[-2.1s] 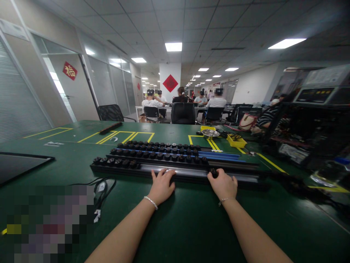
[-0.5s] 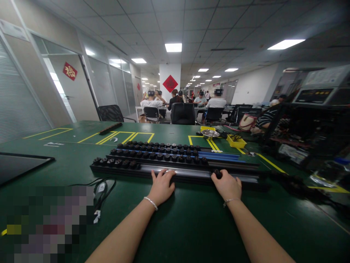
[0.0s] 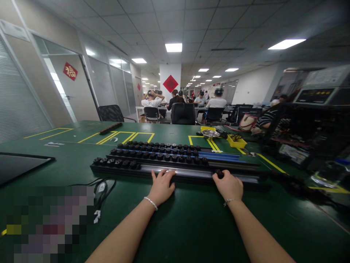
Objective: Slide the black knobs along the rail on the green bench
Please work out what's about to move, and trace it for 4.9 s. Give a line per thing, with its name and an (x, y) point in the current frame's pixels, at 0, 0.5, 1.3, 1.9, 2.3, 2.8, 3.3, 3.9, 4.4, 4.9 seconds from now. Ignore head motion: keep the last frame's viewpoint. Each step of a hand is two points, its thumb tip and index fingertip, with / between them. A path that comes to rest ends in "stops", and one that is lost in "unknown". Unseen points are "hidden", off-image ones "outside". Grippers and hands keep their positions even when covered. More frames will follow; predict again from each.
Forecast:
black knob: (220, 174) (221, 174) (224, 174) (224, 174) (227, 175) (229, 175) (232, 175) (234, 175) (237, 175) (241, 175)
right hand: (217, 174)/(220, 177) (218, 173)/(222, 176) (220, 174)/(224, 177) (221, 175)/(225, 176) (223, 174)/(227, 176) (225, 175)/(230, 176) (227, 175)/(232, 176) (229, 174)/(235, 175) (232, 175)/(239, 175) (235, 175)/(242, 176)

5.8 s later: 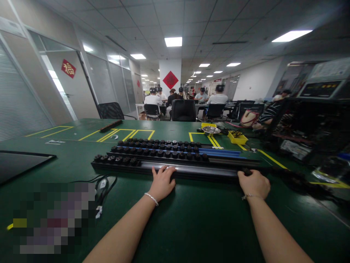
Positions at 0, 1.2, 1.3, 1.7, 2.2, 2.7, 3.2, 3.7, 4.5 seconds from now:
black knob: (247, 172) (253, 173) (253, 173) (254, 174) (256, 174) (258, 174) (260, 174) (262, 174) (265, 175)
right hand: (242, 171)/(248, 173) (247, 172)/(253, 172) (247, 172)/(253, 172) (248, 172)/(254, 173) (250, 172)/(256, 173) (252, 173)/(258, 173) (254, 173)/(259, 174) (256, 173)/(261, 174) (260, 172)/(266, 174)

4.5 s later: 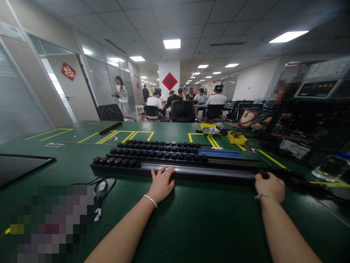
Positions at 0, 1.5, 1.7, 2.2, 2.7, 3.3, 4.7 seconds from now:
black knob: (264, 175) (284, 180) (289, 182) (284, 176) hidden hidden hidden
left hand: (172, 181)/(176, 171) (172, 181)/(176, 171) (172, 180)/(176, 171) (171, 179)/(174, 171) (141, 166)/(138, 160) (137, 163)/(131, 159) (140, 163)/(136, 160)
right hand: (260, 172)/(265, 174) (275, 177)/(282, 180) (279, 179)/(286, 180) (279, 174)/(286, 175) (253, 170)/(250, 168) (238, 173)/(236, 167) (239, 174)/(236, 168)

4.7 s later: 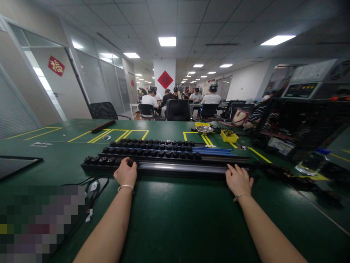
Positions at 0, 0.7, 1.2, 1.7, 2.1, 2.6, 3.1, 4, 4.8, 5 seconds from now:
black knob: (130, 162) (134, 163) (135, 163) (138, 163) (139, 163) (140, 163) (141, 164) (144, 164) (147, 164) (147, 164)
left hand: (134, 162)/(130, 158) (137, 162)/(133, 160) (140, 162)/(135, 160) (142, 163)/(138, 161) (144, 163)/(140, 161) (145, 163)/(140, 161) (146, 163)/(141, 161) (149, 163)/(145, 162) (151, 164)/(145, 161) (152, 164)/(145, 163)

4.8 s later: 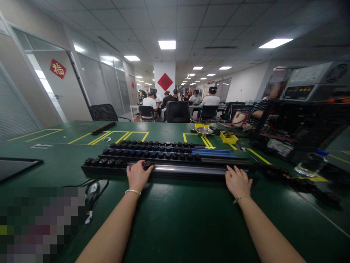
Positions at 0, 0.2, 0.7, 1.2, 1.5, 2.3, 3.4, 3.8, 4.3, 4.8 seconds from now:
black knob: (147, 166) (147, 166) (149, 166) (150, 166) (152, 166) (155, 166) (157, 165) (158, 165) stops
left hand: (151, 166)/(145, 163) (151, 166)/(145, 165) (152, 166)/(148, 167) (153, 166)/(150, 167) (153, 167)/(150, 167) (155, 167)/(152, 167) (157, 168)/(154, 167) stops

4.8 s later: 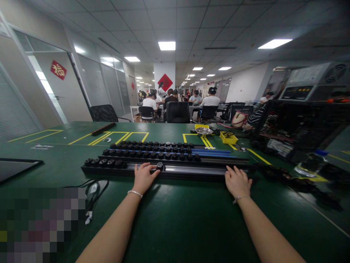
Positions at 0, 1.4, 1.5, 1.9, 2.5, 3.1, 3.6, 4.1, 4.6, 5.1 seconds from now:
black knob: (160, 167) (163, 167) (163, 167) (164, 167) (165, 167) (168, 167) (168, 167) (171, 167) (172, 168) (174, 168)
left hand: (158, 170)/(156, 168) (160, 173)/(159, 169) (160, 173)/(159, 169) (161, 174)/(160, 169) (161, 175)/(161, 170) (162, 176)/(164, 170) (163, 177)/(165, 170) (164, 180)/(168, 170) (164, 181)/(169, 171) (165, 183)/(170, 170)

